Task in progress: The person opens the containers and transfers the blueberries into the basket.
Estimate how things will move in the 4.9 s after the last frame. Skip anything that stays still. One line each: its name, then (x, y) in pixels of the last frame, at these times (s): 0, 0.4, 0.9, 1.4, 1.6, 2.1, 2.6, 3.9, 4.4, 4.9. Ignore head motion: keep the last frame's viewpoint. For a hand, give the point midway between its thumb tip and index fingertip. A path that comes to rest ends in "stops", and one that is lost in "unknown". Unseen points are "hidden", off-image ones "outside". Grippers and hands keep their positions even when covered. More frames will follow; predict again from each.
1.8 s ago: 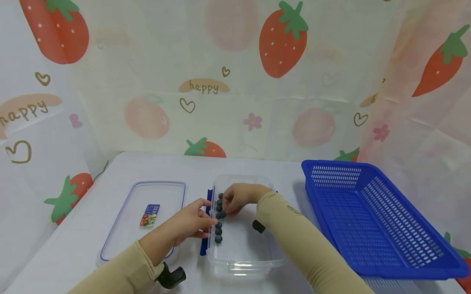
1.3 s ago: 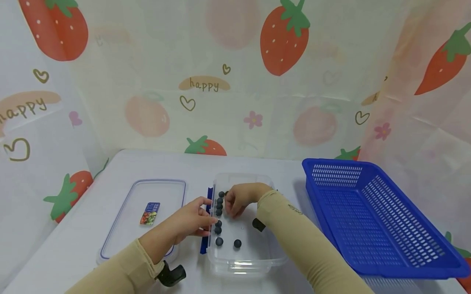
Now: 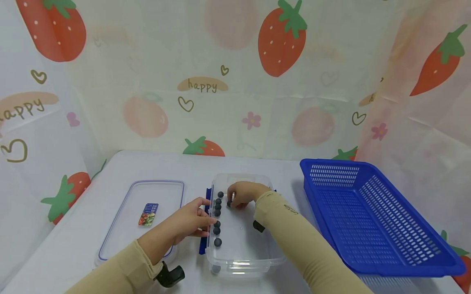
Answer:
blueberry: (229, 203) (226, 205) (222, 196) (226, 178) (236, 171) (284, 155) (322, 164) hidden hidden hidden
right hand: (228, 201) (227, 201) (222, 194) (226, 178) (235, 171) (280, 158) (314, 165) (316, 167) (283, 159) (241, 171)

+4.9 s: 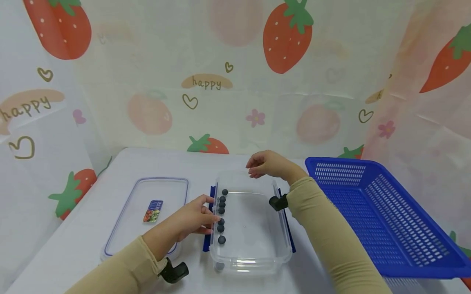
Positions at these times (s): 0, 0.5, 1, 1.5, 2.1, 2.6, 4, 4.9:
blueberry: (223, 198) (223, 198) (223, 198) (223, 198) (223, 198) (223, 198) (223, 198) (222, 183)
right hand: (245, 169) (227, 182) (225, 190) (224, 194) (222, 193) (222, 192) (222, 194) (220, 184)

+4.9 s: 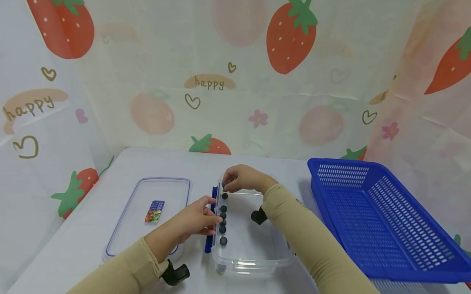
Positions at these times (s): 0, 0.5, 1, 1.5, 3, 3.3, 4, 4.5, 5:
blueberry: (224, 184) (250, 157) (310, 149) (330, 164) hidden hidden hidden hidden hidden
right hand: (222, 184) (246, 159) (300, 151) (320, 165) (277, 154) (254, 160) (225, 182) (228, 190) (226, 193)

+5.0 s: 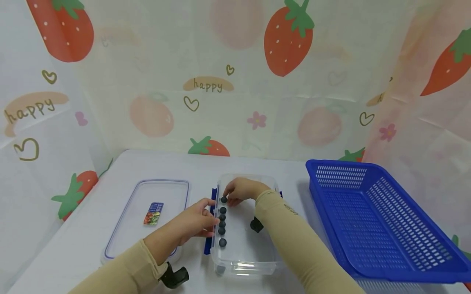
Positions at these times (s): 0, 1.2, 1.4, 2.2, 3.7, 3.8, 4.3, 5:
blueberry: (224, 199) (223, 194) (223, 191) (243, 166) (327, 172) (327, 173) hidden hidden
right hand: (225, 194) (221, 191) (221, 188) (241, 166) (318, 171) (318, 171) (315, 164) (262, 158)

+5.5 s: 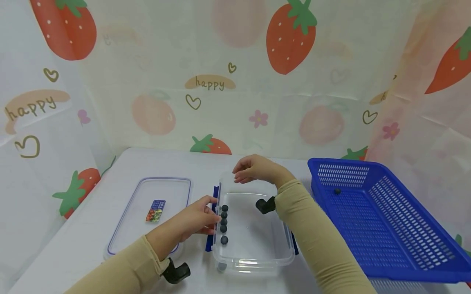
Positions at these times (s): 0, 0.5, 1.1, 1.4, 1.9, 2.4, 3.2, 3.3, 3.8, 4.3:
blueberry: (224, 208) (224, 208) (224, 208) (225, 208) (223, 204) (224, 195) (239, 174) (245, 170) (291, 160) (323, 166)
right hand: (232, 174) (225, 189) (226, 202) (225, 203) (224, 199) (223, 192) (237, 172) (243, 169) (285, 160) (315, 166)

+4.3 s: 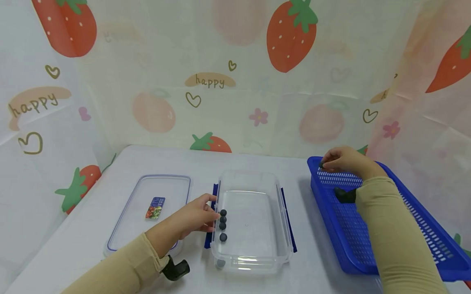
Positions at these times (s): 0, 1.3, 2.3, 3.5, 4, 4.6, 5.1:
blueberry: (223, 212) (223, 212) (223, 212) (223, 210) (223, 204) (225, 185) (241, 165)
right hand: (314, 165) (304, 158) (225, 185) (223, 206) (222, 199) (224, 183) (240, 164)

